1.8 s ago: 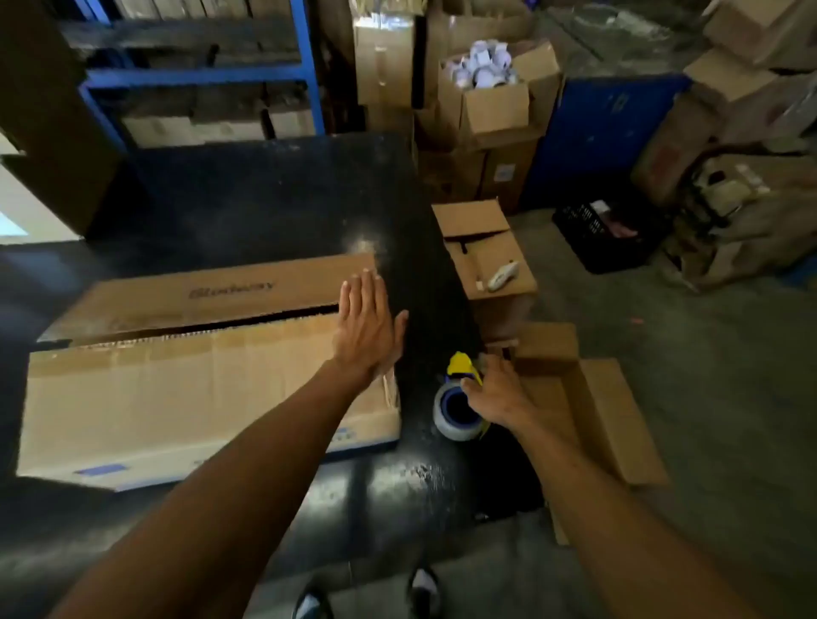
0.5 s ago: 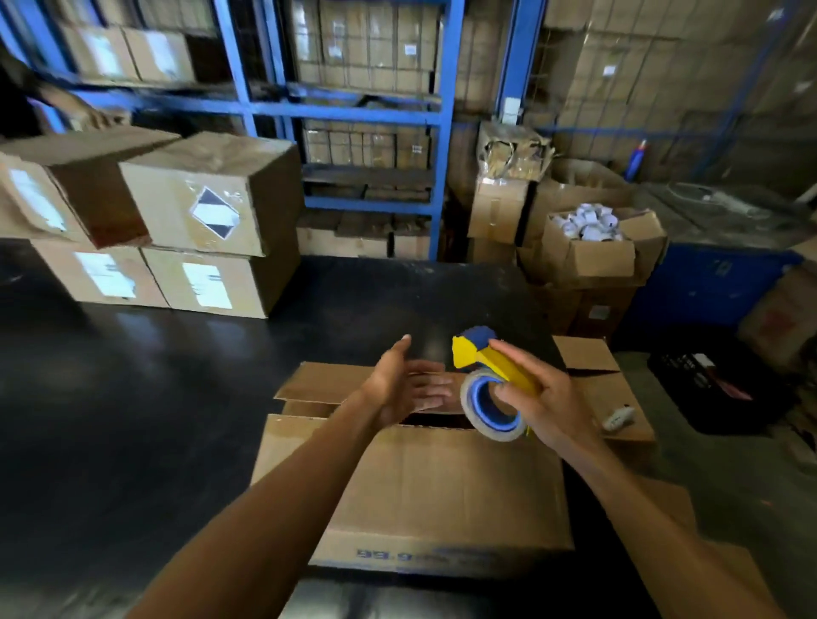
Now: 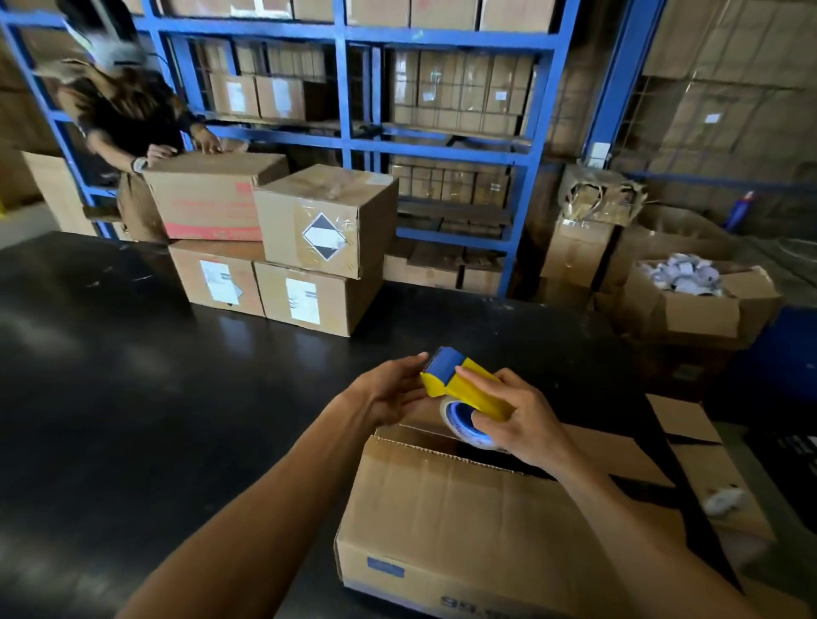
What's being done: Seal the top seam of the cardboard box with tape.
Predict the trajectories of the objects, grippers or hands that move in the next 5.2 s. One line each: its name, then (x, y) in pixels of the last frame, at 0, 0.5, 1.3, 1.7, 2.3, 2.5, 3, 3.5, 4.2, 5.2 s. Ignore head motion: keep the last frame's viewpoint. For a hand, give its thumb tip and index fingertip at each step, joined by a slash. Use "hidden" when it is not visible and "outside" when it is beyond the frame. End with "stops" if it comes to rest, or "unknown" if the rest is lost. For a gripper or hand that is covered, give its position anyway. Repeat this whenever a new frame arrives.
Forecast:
yellow and blue tape dispenser: (466, 397) (451, 413) (467, 456) (466, 457) (463, 455) (473, 456) (514, 469) (519, 470) (597, 483) (680, 503)
left hand: (429, 360)/(436, 372) (384, 391)/(392, 394) (360, 444)/(364, 451) (365, 455)/(326, 452) (410, 453)/(405, 421) (408, 453)/(403, 420) (453, 479)/(425, 429) (499, 517)/(459, 444) (588, 548)/(535, 461) (597, 549)/(544, 460)
right hand: (475, 415)/(462, 366) (447, 419)/(430, 384) (458, 461)/(437, 431) (455, 458)/(437, 430) (451, 460)/(431, 438) (462, 465)/(442, 441) (503, 478)/(481, 454) (511, 477)/(485, 453) (591, 495)/(555, 469) (669, 511)/(633, 482)

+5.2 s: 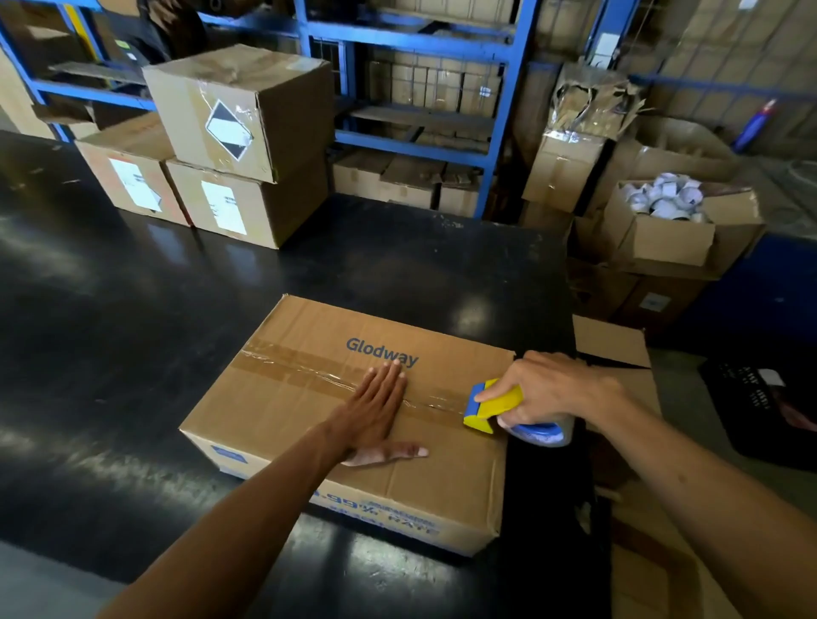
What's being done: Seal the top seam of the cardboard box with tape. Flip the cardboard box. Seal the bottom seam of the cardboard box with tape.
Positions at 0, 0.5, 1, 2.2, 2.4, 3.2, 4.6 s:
yellow and blue tape dispenser: (511, 411) (520, 416) (554, 434) (528, 402) (505, 412) (445, 537) (379, 535)
Glodway cardboard box: (355, 413) (351, 406) (357, 405) (410, 423) (421, 432) (390, 456) (390, 456)
left hand: (426, 449)/(404, 368) (496, 471)/(470, 385) (492, 472)/(470, 385) (441, 540)/(480, 456) (435, 553)/(469, 485) (375, 423)/(429, 458) (308, 447)/(315, 466)
right hand: (494, 417)/(476, 391) (509, 427)/(485, 396) (552, 453)/(526, 421) (531, 381)/(541, 355) (518, 402)/(525, 374) (436, 559)/(438, 493) (378, 576)/(366, 505)

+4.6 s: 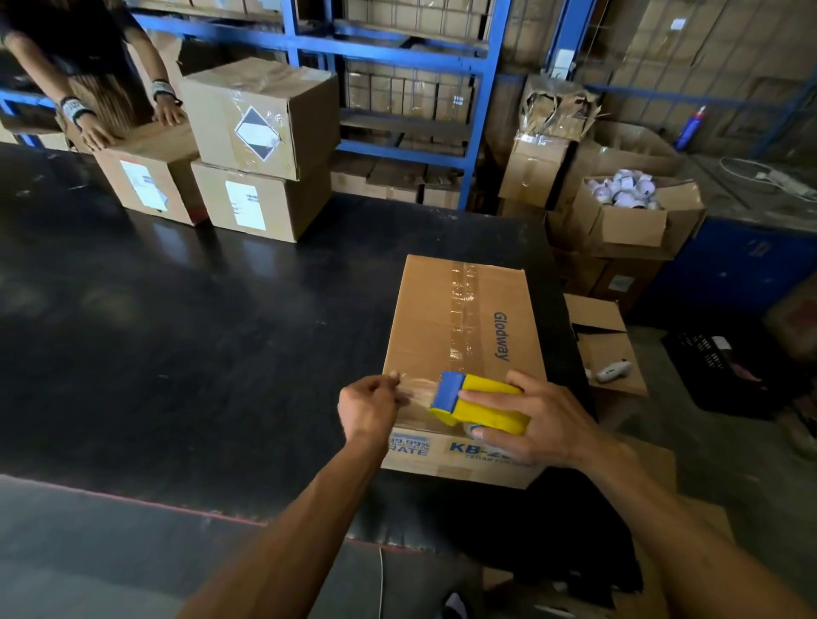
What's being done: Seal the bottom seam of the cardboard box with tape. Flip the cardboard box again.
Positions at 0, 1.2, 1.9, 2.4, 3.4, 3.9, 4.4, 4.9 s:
yellow and blue tape dispenser: (477, 405) (493, 432) (534, 436) (574, 447) (597, 458) (607, 434) (609, 384) (581, 376)
left hand: (393, 373)/(401, 386) (423, 409)/(433, 368) (422, 436)/(435, 394) (488, 446)/(500, 400) (501, 446)/(508, 405) (567, 428)/(529, 382) (544, 434)/(519, 378) (501, 431)/(437, 367)
right hand: (481, 431)/(465, 387) (494, 458)/(476, 422) (539, 462)/(512, 425) (583, 471)/(551, 439) (614, 498)/(585, 456) (615, 472)/(595, 438) (601, 401)/(599, 366) (573, 363)/(573, 341)

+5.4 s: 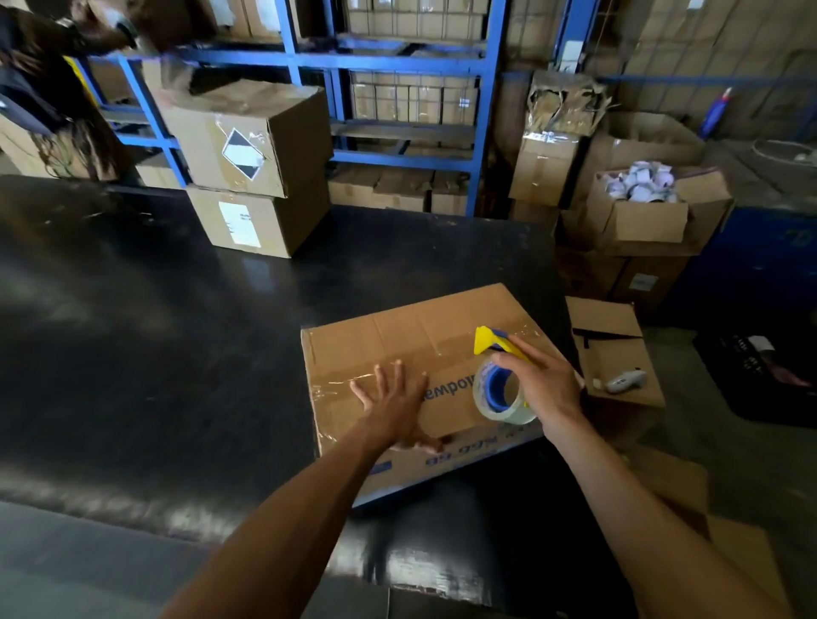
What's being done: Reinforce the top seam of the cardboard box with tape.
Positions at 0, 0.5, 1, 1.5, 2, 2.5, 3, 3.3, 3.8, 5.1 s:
yellow and blue tape dispenser: (503, 376) (485, 366) (502, 366) (503, 362) (492, 366) (483, 382) (459, 392) (427, 407) (414, 415) (405, 431)
Glodway cardboard box: (431, 385) (379, 365) (387, 373) (389, 372) (421, 368) (416, 366) (403, 366) stops
left hand: (442, 455)/(424, 372) (464, 402)/(409, 350) (437, 439)/(424, 369) (499, 467)/(453, 385) (424, 452)/(425, 376) (395, 449)/(417, 380) (380, 335)/(407, 362) (381, 361)/(400, 371) (325, 381)/(325, 374) (320, 425)/(309, 399)
right hand: (493, 354)/(507, 336) (477, 342)/(494, 326) (496, 340)/(515, 325) (496, 337)/(516, 320) (486, 340)/(501, 327) (477, 357)/(488, 343) (452, 406)/(463, 360) (424, 433)/(424, 384) (413, 444)/(405, 398) (406, 460)/(395, 435)

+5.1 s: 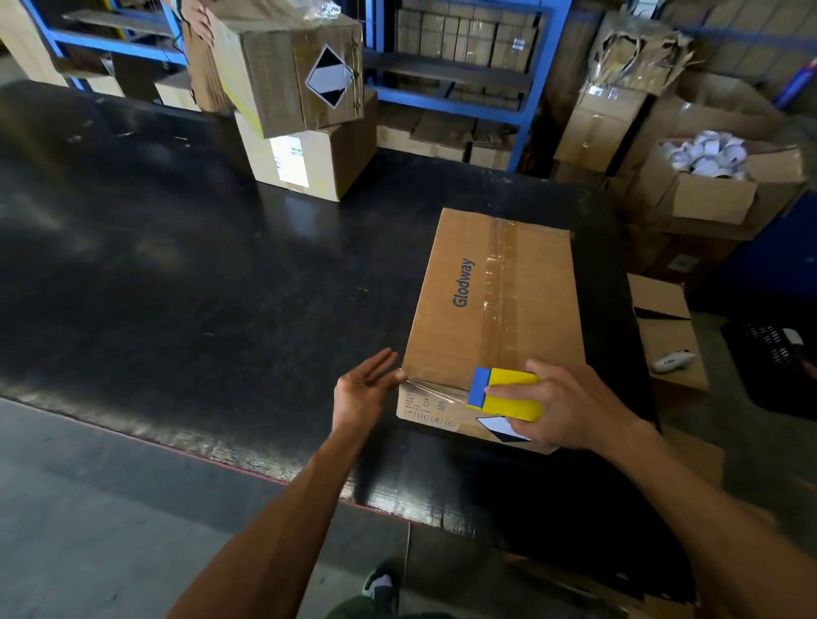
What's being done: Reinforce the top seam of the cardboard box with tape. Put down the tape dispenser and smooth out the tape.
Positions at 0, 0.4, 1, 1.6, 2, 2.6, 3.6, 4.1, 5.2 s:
yellow and blue tape dispenser: (506, 393) (504, 392) (555, 406) (631, 443) (611, 425) (638, 428) (679, 396) (643, 426) (635, 448)
Glodway cardboard box: (495, 325) (493, 320) (492, 324) (516, 355) (501, 325) (508, 326) (504, 325) (505, 326) (515, 324)
left hand: (406, 378)/(391, 351) (450, 394)/(468, 359) (446, 394)/(459, 356) (542, 432)/(557, 395) (524, 408)/(540, 374) (526, 410)/(542, 376) (598, 396)/(560, 339) (591, 401)/(558, 343) (618, 389)/(542, 322)
right hand: (511, 422)/(491, 395) (505, 419)/(486, 392) (559, 438)/(537, 402) (641, 470)/(607, 436) (619, 463)/(590, 423) (646, 465)/(627, 422) (669, 422)/(658, 384) (644, 409)/(650, 390) (612, 349)/(622, 326)

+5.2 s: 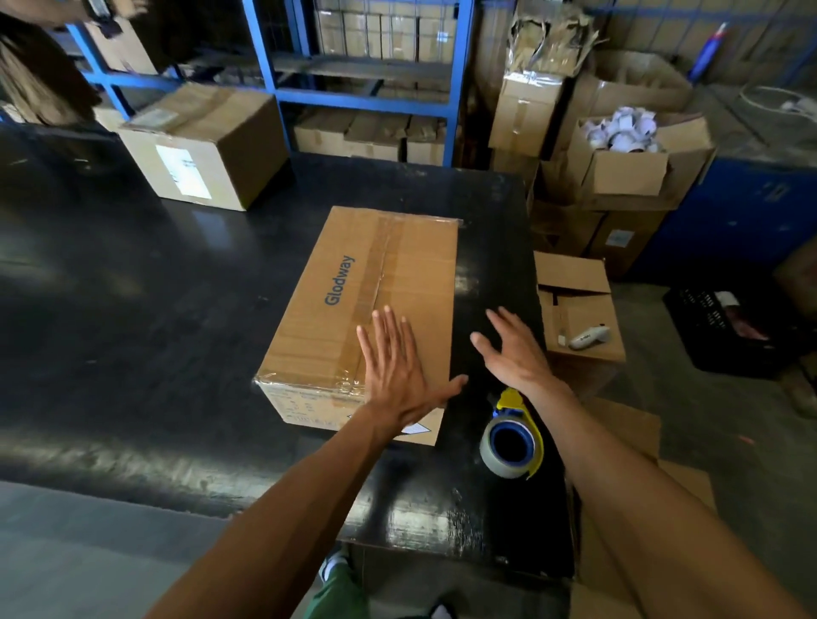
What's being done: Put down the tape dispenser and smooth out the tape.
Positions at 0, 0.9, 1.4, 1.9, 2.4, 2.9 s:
Glodway cardboard box: (370, 319) (336, 320) (320, 312) (323, 315) (328, 312) (336, 304)
left hand: (466, 374)/(398, 314) (325, 421)/(310, 327) (299, 392)/(273, 317) (306, 354)/(278, 304) (285, 318)/(281, 285) (290, 308)/(291, 274)
right hand: (475, 333)/(490, 309) (345, 354)/(365, 323) (336, 335)/(368, 309) (358, 326)/(391, 298) (378, 316)/(414, 310) (393, 321)/(426, 302)

